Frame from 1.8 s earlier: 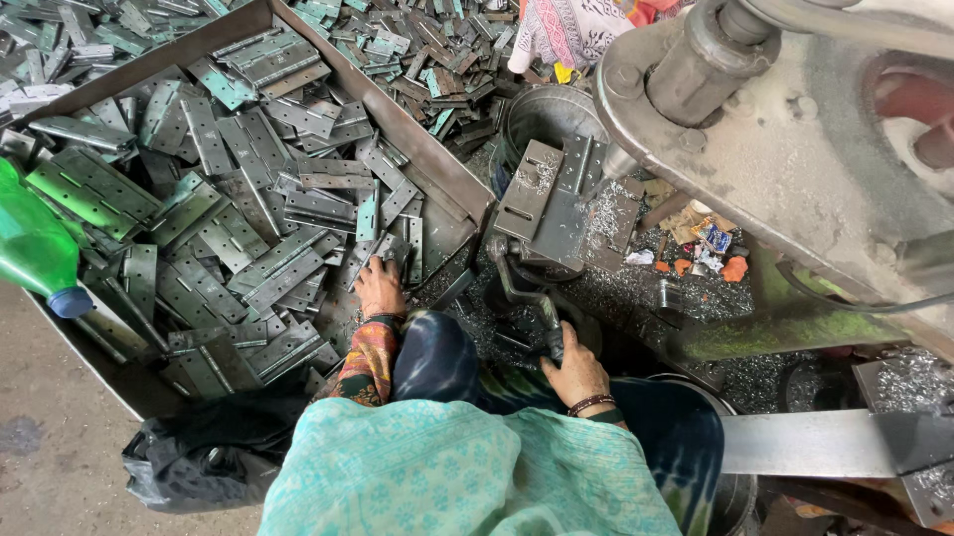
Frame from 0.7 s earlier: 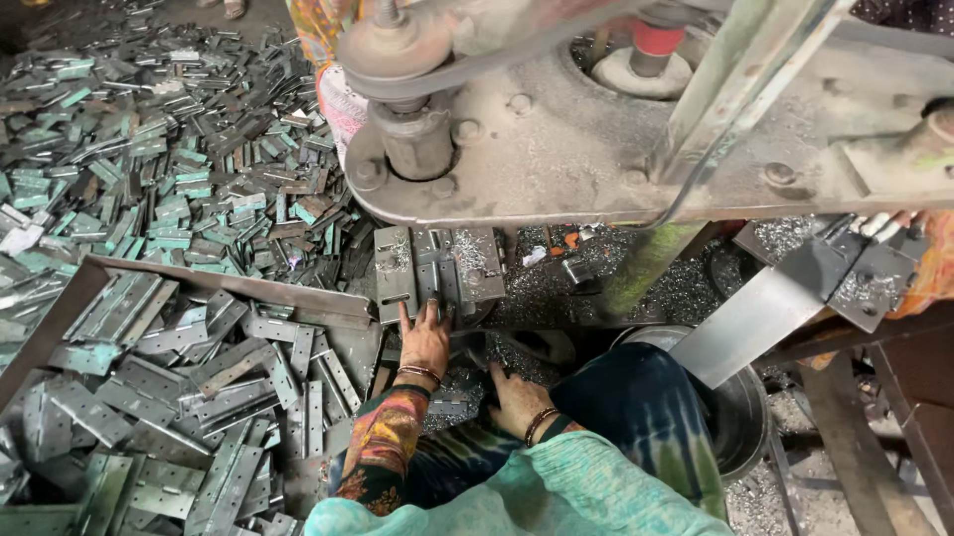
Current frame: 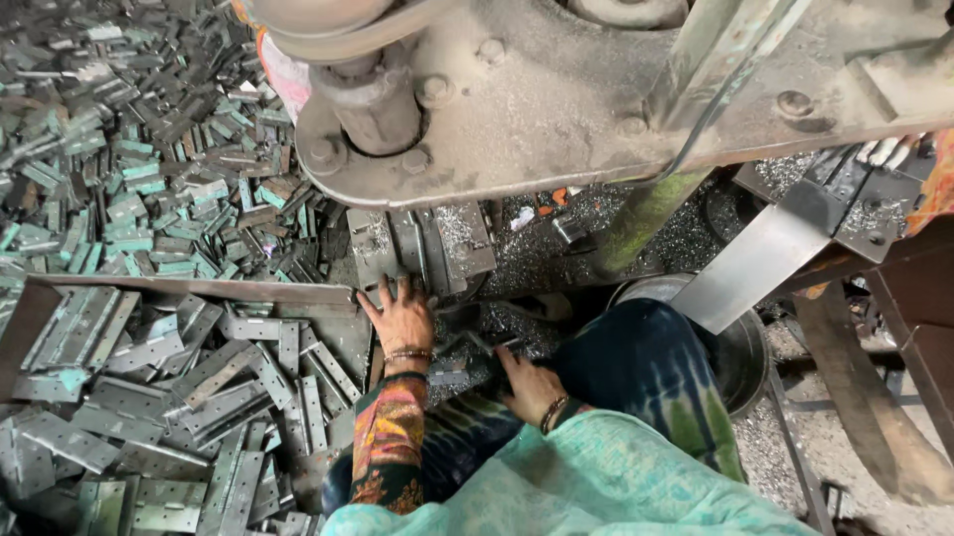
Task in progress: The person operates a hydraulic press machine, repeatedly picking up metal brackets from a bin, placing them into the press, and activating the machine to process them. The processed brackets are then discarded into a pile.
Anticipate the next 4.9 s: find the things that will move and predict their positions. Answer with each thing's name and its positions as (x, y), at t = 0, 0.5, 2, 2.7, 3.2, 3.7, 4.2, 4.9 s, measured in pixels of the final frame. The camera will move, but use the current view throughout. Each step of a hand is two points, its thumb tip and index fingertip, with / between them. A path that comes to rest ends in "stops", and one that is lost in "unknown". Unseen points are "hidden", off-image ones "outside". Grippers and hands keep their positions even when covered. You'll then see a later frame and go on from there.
bent metal lever handle: (480, 342) (484, 345) (474, 349) (473, 349) (457, 340) (457, 340) (471, 345) (475, 348)
steel hinge: (419, 250) (415, 241) (407, 228) (416, 293) (432, 291) (415, 270) (412, 259) (407, 244)
left hand: (424, 299)/(417, 287) (422, 283)/(417, 270) (412, 252)/(399, 231) (416, 321)/(412, 306) (401, 286)/(397, 276) (432, 314)/(421, 284) (420, 305)/(417, 286) (421, 281)/(416, 273)
right hand: (504, 394)/(500, 338) (505, 398)/(505, 345) (495, 398)/(493, 344) (486, 403)/(487, 351) (467, 293)/(473, 275) (462, 324)/(443, 293) (503, 411)/(497, 354) (501, 407)/(498, 350)

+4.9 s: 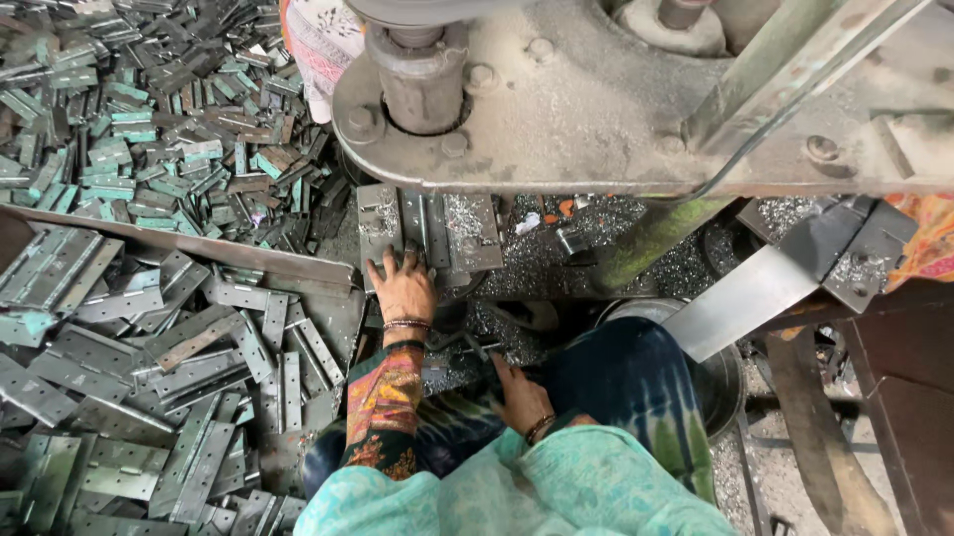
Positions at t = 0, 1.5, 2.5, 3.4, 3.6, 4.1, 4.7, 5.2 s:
steel hinge: (423, 231) (410, 199) (410, 199) (410, 199) (410, 199) (410, 199) hidden hidden
steel hinge: hidden (315, 409) (273, 360) (420, 241) (420, 231) (419, 234) (420, 218) (421, 230)
left hand: (426, 271)/(421, 262) (398, 266)/(383, 252) (288, 369)/(265, 356) (425, 280)/(431, 262) (424, 281)/(434, 259) (425, 279)/(433, 259) (426, 260)/(419, 265) (430, 273)/(422, 274)
right hand: (492, 403)/(495, 347) (502, 384)/(503, 331) (483, 390)/(483, 337) stops

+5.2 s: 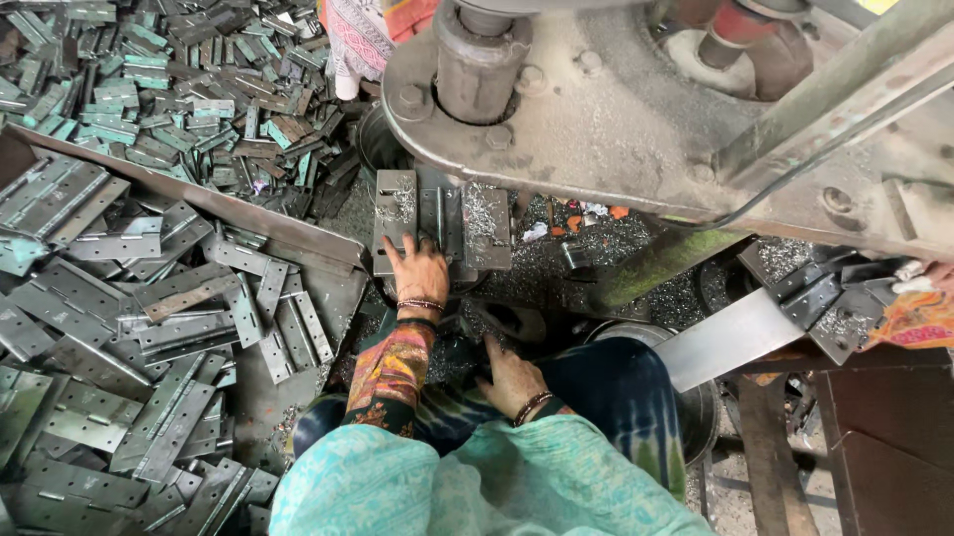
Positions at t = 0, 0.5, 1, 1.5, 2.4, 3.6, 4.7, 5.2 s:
steel hinge: (440, 219) (452, 220) (448, 211) (441, 201) (436, 251) (444, 253) (436, 235) (442, 227)
left hand: (442, 263)/(433, 263) (447, 256)/(441, 247) (442, 249)/(441, 237) (435, 232)/(432, 216) (437, 302)/(429, 293) (433, 287)/(420, 255) (437, 282)/(429, 266) (438, 269)/(432, 265)
right hand: (482, 385)/(492, 338) (486, 391)/(501, 336) (477, 396)/(491, 352) (480, 388)/(489, 337) (478, 386)/(487, 340) (463, 307)/(452, 276) (481, 388)/(491, 337) (482, 383)/(495, 333)

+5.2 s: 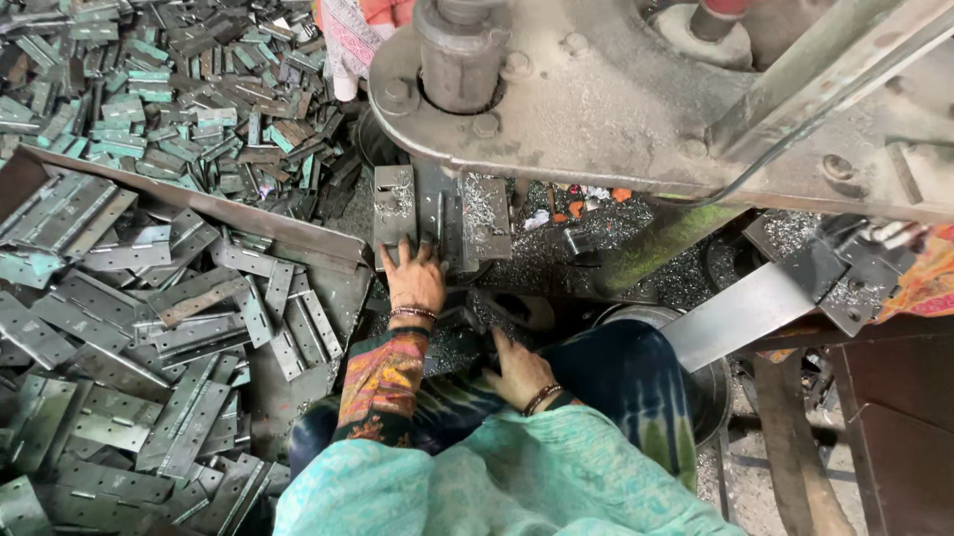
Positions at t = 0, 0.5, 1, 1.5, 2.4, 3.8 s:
bent metal lever handle: (473, 319) (477, 320) (475, 340) (467, 325) (467, 318) (468, 316)
steel hinge: (440, 226) (438, 206) (443, 213) (436, 202) (432, 181) (432, 181)
steel hinge with teal side: (294, 350) (294, 350) (294, 350) (294, 350) hidden (276, 383)
left hand: (439, 268)/(433, 264) (435, 253)/(434, 247) (438, 245)/(436, 237) (437, 235)/(426, 219) (324, 309)/(309, 294) (295, 409)/(267, 391)

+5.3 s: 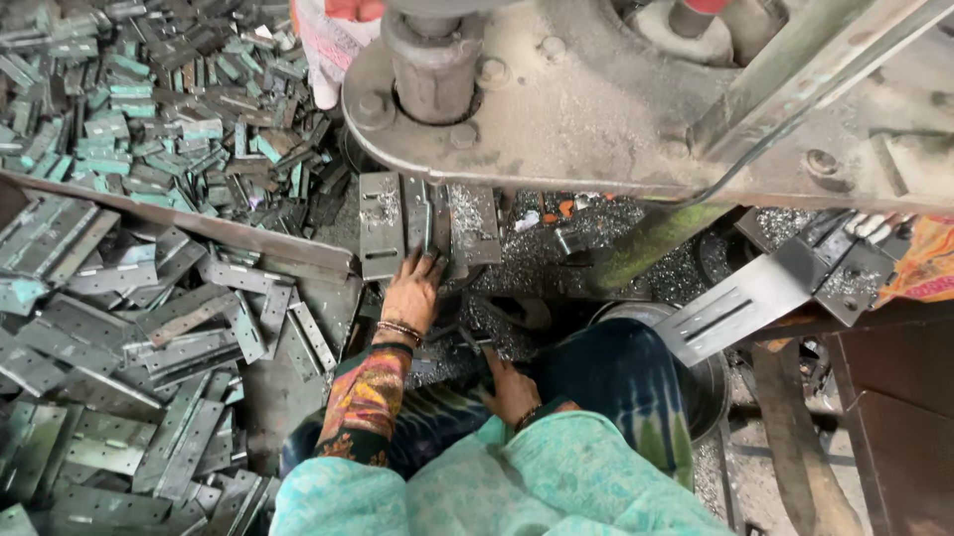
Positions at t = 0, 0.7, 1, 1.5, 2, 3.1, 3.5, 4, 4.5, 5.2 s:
steel hinge with teal side: (428, 232) (429, 219) (430, 216) (428, 207) (424, 205) (423, 223) (431, 288) (408, 298) (445, 278) (424, 251)
left hand: (429, 288)/(441, 261) (426, 262)/(424, 249) (425, 246)/(426, 237) (428, 249)/(420, 237) (428, 235)/(417, 216) (420, 246)/(409, 242) (415, 321)/(414, 301) (395, 309)/(388, 302) (389, 286)/(373, 261) (428, 303)/(424, 278)
right hand: (484, 398)/(489, 348) (485, 395)/(492, 345) (482, 393)/(487, 338) (479, 383)/(486, 334) (480, 401)/(486, 347) (478, 399)/(482, 349) (476, 402)/(479, 351) (464, 366)/(474, 334) (481, 295)/(484, 278) (484, 413)/(489, 355)

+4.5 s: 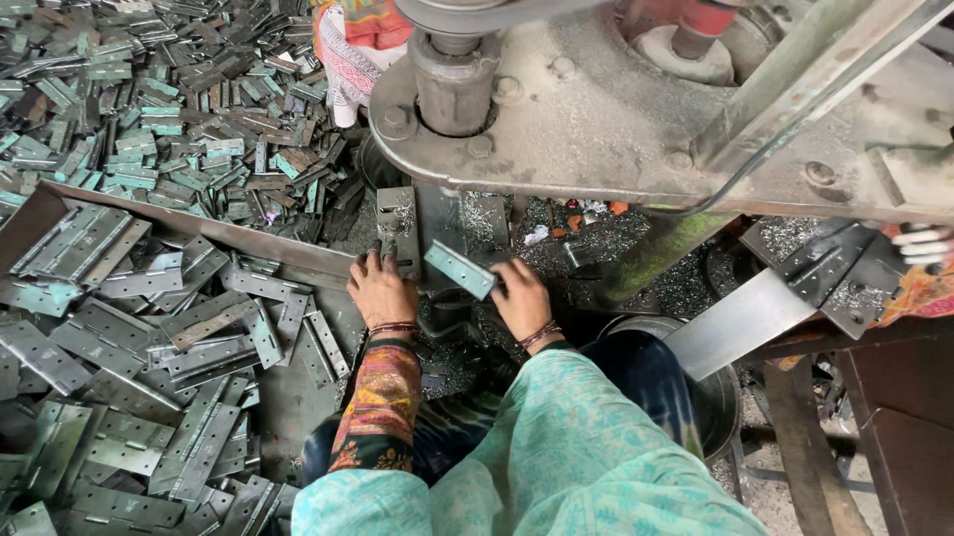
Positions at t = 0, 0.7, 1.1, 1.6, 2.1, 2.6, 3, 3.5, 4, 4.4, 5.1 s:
bent metal lever handle: (467, 320) (475, 341) (474, 333) (478, 357) (475, 355) (475, 334) (480, 348) (480, 333) (483, 340) (484, 348) (486, 339)
steel hinge with teal side: (461, 270) (439, 247) (435, 238) (441, 253) (434, 243) (441, 235) (441, 233) (445, 214) (448, 218) (450, 219) (445, 194)
left hand: (405, 281)/(390, 257) (442, 298)/(437, 274) (436, 285)/(429, 273) (433, 298)/(432, 276) (439, 274)/(432, 261) (443, 284)/(436, 282) (442, 274)/(438, 275) (446, 252)/(441, 262) (450, 251)/(446, 260) (452, 265)/(448, 254) (447, 242)/(430, 226)
right hand: (493, 290)/(496, 273) (496, 404)/(501, 348) (491, 393)/(495, 340) (488, 410)/(496, 357) (487, 406)/(496, 354) (494, 395)/(500, 344) (490, 399)/(501, 354) (493, 388)/(501, 338) (500, 398)/(506, 346) (495, 401)/(505, 350) (496, 392)/(505, 349)

